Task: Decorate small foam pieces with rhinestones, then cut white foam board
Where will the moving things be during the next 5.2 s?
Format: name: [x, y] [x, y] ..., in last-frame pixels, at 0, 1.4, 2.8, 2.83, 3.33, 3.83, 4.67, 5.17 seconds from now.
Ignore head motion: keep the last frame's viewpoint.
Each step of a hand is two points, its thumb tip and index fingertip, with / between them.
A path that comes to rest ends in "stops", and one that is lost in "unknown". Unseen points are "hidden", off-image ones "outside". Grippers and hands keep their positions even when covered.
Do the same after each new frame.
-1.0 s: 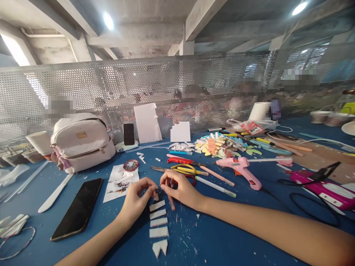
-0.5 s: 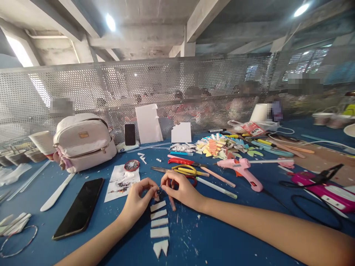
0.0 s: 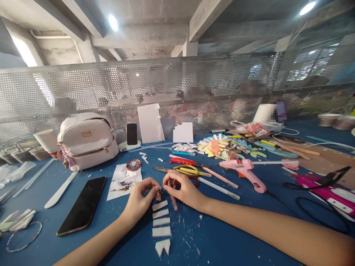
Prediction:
orange and white foam fishbone ornament: [161, 221] [161, 221] [158, 220] [157, 220] [157, 219] [157, 218] [155, 215] [155, 215]
orange pen: [173, 199] [172, 195] [157, 172] [156, 172] [155, 173] [153, 174] [149, 173] [150, 179]
left hand: [160, 184]/[160, 192] [158, 182]/[158, 190] [151, 183]/[152, 185] [152, 183]/[153, 184] [153, 184]/[152, 179] [154, 185]/[154, 180] [154, 150]/[156, 153] [161, 149]/[164, 149]
right hand: [164, 185]/[165, 188] [168, 178]/[166, 177] [156, 172]/[158, 171] [156, 172]/[157, 172] [156, 175]/[155, 175] [153, 175]/[151, 172] [150, 175]/[147, 177] [152, 177]/[149, 182]

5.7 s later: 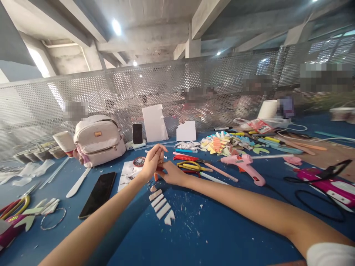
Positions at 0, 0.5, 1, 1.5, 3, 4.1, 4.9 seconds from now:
orange and white foam fishbone ornament: [160, 205] [160, 205] [160, 204] [161, 205] [160, 202] [165, 186] [181, 147]
orange pen: [156, 174] [155, 169] [160, 165] [159, 167] hidden [163, 175] [163, 175]
right hand: [157, 172]/[154, 176] [156, 171]/[155, 174] [157, 166]/[156, 167] [157, 168]/[155, 168] [152, 171]/[154, 172] [159, 150]/[159, 151] [186, 122]/[184, 123]

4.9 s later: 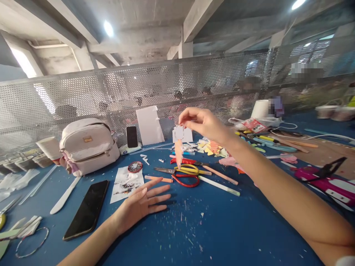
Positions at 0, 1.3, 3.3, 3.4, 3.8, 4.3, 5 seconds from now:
orange and white foam fishbone ornament: [179, 151] [220, 140] hidden hidden hidden [216, 142] [216, 142]
small jagged white foam board: [185, 134] [185, 134] [185, 130] [185, 126] [159, 138] [146, 219] [152, 220]
left hand: [148, 188]/[163, 178] [148, 189]/[162, 179] [180, 125]/[177, 124] [178, 123]/[175, 122] [147, 128]/[147, 128] [138, 189]/[141, 186] [144, 187]/[147, 187]
right hand: [183, 123]/[180, 125] [213, 118]/[214, 113] [194, 148]/[186, 146] [194, 147]/[187, 145] [191, 149]/[185, 148] [189, 172]/[185, 170] [210, 180]/[207, 178]

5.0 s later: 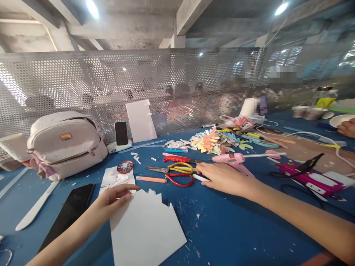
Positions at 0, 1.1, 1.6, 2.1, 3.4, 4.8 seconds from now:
small jagged white foam board: [145, 228] [152, 229] [152, 228] [156, 229] hidden [162, 226]
red utility knife: [177, 159] [173, 160] [171, 147] [191, 171] [202, 205] [204, 197]
left hand: [136, 190]/[139, 189] [141, 192]/[143, 186] [136, 189]/[140, 185] [133, 209]/[141, 182] unknown
right hand: [204, 178]/[201, 176] [176, 162]/[175, 156] [176, 151]/[176, 148] [181, 176]/[182, 174] [175, 203]/[173, 200] [177, 197]/[174, 200]

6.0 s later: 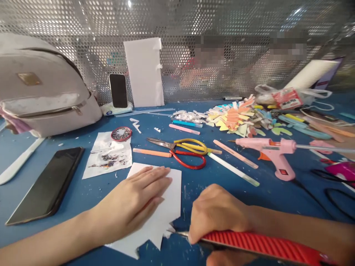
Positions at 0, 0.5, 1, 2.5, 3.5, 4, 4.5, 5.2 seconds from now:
red utility knife: [258, 246] [179, 249] hidden [178, 243] [238, 265] [241, 242] [235, 242] [238, 252]
right hand: outside/[190, 245] [197, 263]/outside unknown

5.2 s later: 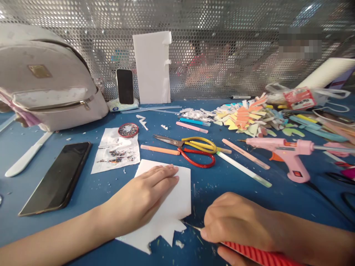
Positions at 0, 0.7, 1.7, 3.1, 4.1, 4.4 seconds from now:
small jagged white foam board: [161, 207] [161, 211] [161, 211] [157, 225] [162, 222] [161, 221]
red utility knife: [258, 254] outside outside [226, 211] outside outside
left hand: [166, 190]/[182, 179] [161, 196]/[177, 175] [156, 194]/[178, 176] [164, 198]/[181, 181] stops
right hand: [218, 238]/[204, 242] [205, 251]/[198, 255] outside [196, 246]/[179, 240] [209, 261]/[192, 258] outside/[199, 265]

